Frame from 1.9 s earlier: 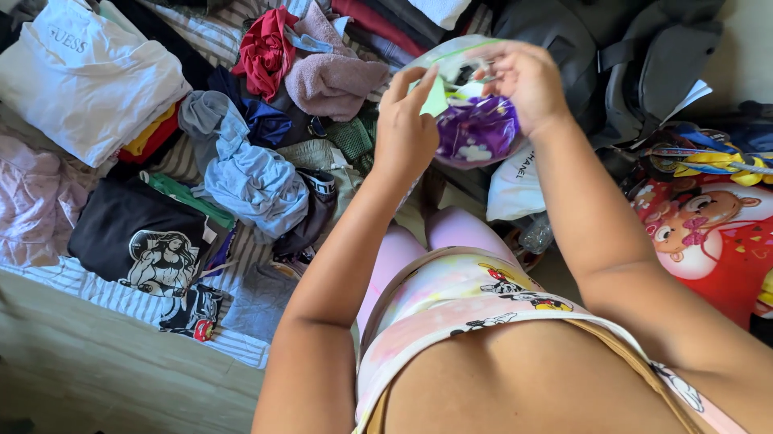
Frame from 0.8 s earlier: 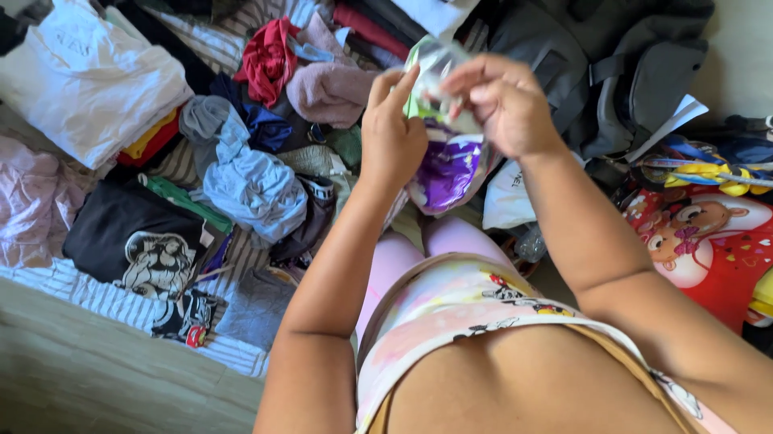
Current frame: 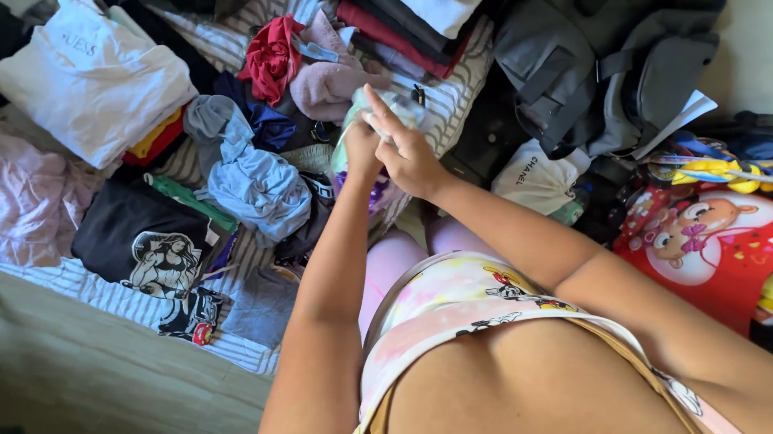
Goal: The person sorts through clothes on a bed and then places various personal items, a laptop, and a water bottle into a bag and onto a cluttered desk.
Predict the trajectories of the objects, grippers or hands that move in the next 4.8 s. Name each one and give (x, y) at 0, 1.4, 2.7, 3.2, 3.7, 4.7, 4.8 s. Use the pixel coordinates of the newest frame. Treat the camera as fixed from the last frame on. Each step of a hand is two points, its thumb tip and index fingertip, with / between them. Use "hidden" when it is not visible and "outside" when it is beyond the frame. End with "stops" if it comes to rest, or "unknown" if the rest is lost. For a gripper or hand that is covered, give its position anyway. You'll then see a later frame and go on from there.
clear zip bag of toiletries: (377, 151) (401, 140) (418, 139) (408, 144) (420, 102) (411, 98) (415, 105)
small black bottle: hidden (382, 126) (405, 125) hidden hidden hidden hidden
left hand: (389, 121)/(382, 124) (361, 122)/(369, 105) (380, 151)/(393, 113) (396, 156)/(415, 117) (371, 67)/(389, 54) (377, 138)/(369, 134) (378, 144)/(369, 138)
right hand: (385, 146)/(371, 88) (440, 115)/(435, 65) (481, 121)/(475, 87) (429, 151)/(432, 153) (408, 138)/(415, 95) (459, 45)/(448, 61) (467, 56)/(454, 71)

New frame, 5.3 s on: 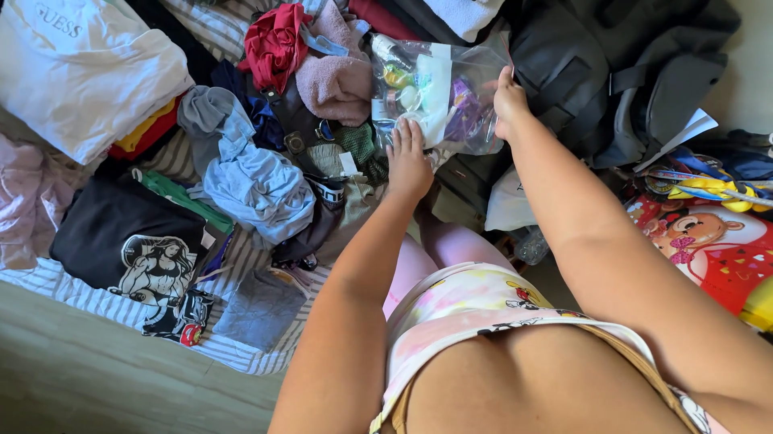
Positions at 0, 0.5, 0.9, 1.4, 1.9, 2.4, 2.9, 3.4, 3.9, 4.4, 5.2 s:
clear zip bag of toiletries: (440, 96) (444, 96) (448, 91) (449, 89) (453, 81) (446, 80) (433, 91) (446, 95) (500, 180) (608, 234) (732, 280)
left hand: (427, 158)/(410, 119) (430, 164)/(423, 130) (430, 163)/(424, 128) (432, 163)/(424, 126) (476, 157)/(447, 114) (455, 177)/(445, 142) (439, 104)/(445, 60) (339, 56)/(348, 54) (402, 112)/(405, 113) (557, 152)/(552, 140) (683, 238)/(658, 228)
right hand: (508, 66)/(482, 86) (511, 75)/(483, 90) (512, 71)/(484, 85) (516, 66)/(485, 79) (477, 83)/(485, 79) (475, 76)/(478, 79) (400, 161)/(396, 122) (466, 144)/(470, 124) (473, 209)/(506, 176) (555, 260)/(551, 255) (663, 282)/(651, 275)

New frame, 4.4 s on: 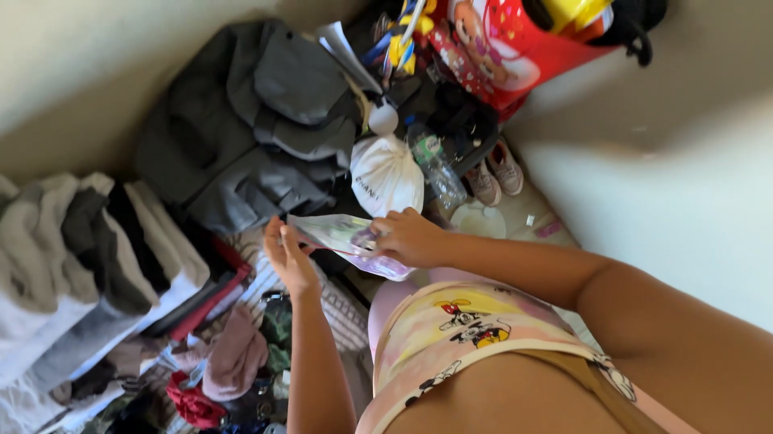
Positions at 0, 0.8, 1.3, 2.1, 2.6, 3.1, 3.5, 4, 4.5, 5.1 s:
clear zip bag of toiletries: (344, 241) (470, 104) outside outside (424, 3) stops
white sheet of paper: (348, 58) (348, 58) (348, 58) (306, 18) (366, 87) (517, 212) hidden hidden hidden hidden
black bag strap: hidden hidden hidden (452, 47) (452, 47) (452, 47) (452, 47) (446, 65) outside (465, 62)
left hand: (283, 227)/(279, 218) (436, 102)/(430, 106) (414, 97)/(414, 106) (320, 9)/(314, 16) (349, 112)/(345, 115) (375, 167)/(377, 170) (396, 185)/(391, 183) (410, 166)/(399, 155) (454, 69)/(449, 53) (411, 18)/outside
right hand: (382, 259)/(380, 257) (477, 133)/(471, 134) (468, 43)/(463, 36) (428, 3)/outside (411, 126)/(418, 73) (524, 214)/(514, 200) (451, 134)/(461, 135) (446, 110)/(445, 116) outside (461, 149)/(459, 114)

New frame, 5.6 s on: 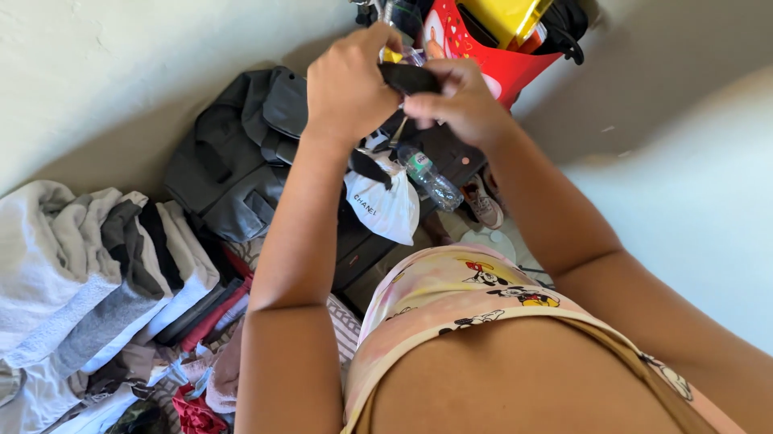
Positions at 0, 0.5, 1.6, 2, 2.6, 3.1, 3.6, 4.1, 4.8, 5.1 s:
black bag strap: (405, 80) (461, 72) (412, 55) (405, 83) (460, 54) (458, 20) outside (409, 18) (446, 16) outside
yellow plastic envelope: (507, 18) (507, 18) (507, 18) (507, 18) (507, 18) (507, 18) (507, 18) outside (460, 134) (499, 106)
left hand: (390, 74)/(395, 51) (398, 163)/(397, 143) (392, 85)/(383, 61) (433, 151)/(427, 139) (430, 171)/(429, 147) (426, 79)/(424, 51) (410, 66)/(402, 29) (385, 60)/(370, 36) (413, 83)/(400, 54) (465, 42)/(447, 3)
right hand: (410, 107)/(406, 73) (533, 9)/(529, 29) (428, 80)/(437, 32) (401, 79)/(392, 58) (481, 32)/(480, 1) (448, 125)/(439, 115) (545, 9)/outside outside (450, 123)/(451, 101) (463, 88)/(461, 57)

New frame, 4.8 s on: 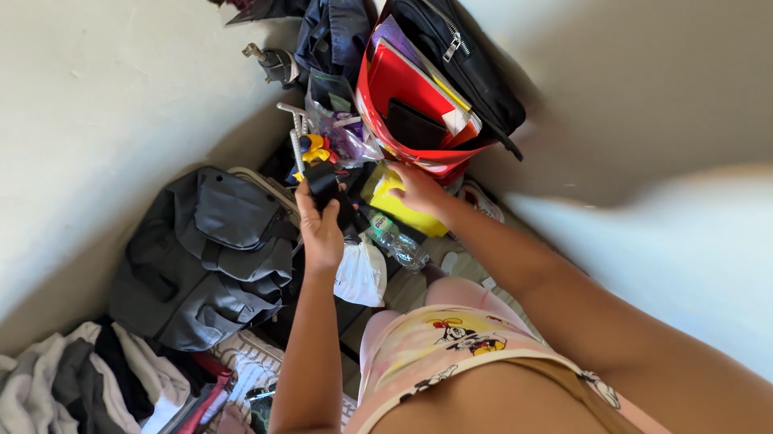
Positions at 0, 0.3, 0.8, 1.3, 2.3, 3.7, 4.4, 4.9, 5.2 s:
black bag strap: (329, 193) (371, 149) (541, 91) (552, 70) (415, 59) hidden hidden hidden hidden
yellow plastic envelope: (405, 203) (428, 197) (428, 197) (428, 197) (428, 197) (411, 220) (631, 89) (493, 0) (437, 13)
red teddy bear gift bag: (417, 135) (417, 135) (417, 135) (423, 131) (419, 133) (399, 81) (431, 97) (421, 104) (415, 112)
stack of folders and notebooks: (420, 78) (420, 78) (429, 75) (409, 98) (404, 105) (405, 65) (419, 87) (414, 93) (411, 100)
black zippered laptop case: (459, 63) (459, 63) (459, 63) (459, 63) (459, 63) (459, 63) (454, 58) (450, 71) (435, 58)
left hand: (334, 198)/(314, 172) (374, 154)/(346, 119) (428, 96)/(452, 72) (414, 110)/(423, 107) (405, 125)/(420, 115) (446, 92)/(504, 46) (446, 101)/(461, 83) (440, 129)/(457, 88) (438, 126)/(453, 88)
right hand: (392, 195)/(388, 173) (386, 192)/(378, 156) (523, 109)/(530, 92) (527, 92)/(533, 75) (441, 87)/(432, 61) (422, 219)/(430, 206) (597, 162)/(606, 146) (505, 61)/(507, 47) (462, 81)/(465, 48)

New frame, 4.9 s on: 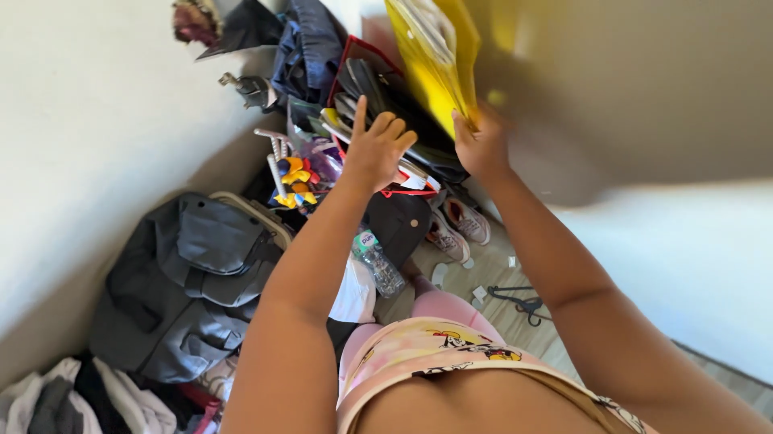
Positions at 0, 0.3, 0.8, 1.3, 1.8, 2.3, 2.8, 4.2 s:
yellow plastic envelope: (437, 58) (386, 67) (399, 72) (413, 100) (354, 89) (354, 89) hidden hidden
gray backpack: (187, 287) (187, 287) (187, 287) (187, 287) (187, 287) (187, 287) (172, 303) (212, 288)
red teddy bear gift bag: (380, 151) (376, 158) (373, 160) (374, 156) (353, 162) stops
stack of folders and notebooks: (368, 145) (366, 151) (366, 151) (367, 150) (333, 169) stops
black zippered laptop case: (405, 121) (387, 109) (391, 116) (386, 118) (362, 133) stops
left hand: (399, 177)/(412, 137) (397, 173)/(408, 138) (396, 173)/(407, 137) (398, 153)/(408, 132) (346, 187)/(358, 150) (219, 354)/(209, 363) (258, 339)/(199, 349) (236, 358)/(221, 348)
right hand: (456, 112)/(457, 99) (418, 128)/(418, 98) (430, 99)/(424, 87) (451, 124)/(447, 121) (376, 140)/(366, 126) (267, 292)/(275, 270) (235, 288)/(238, 286) (259, 259)/(250, 244)

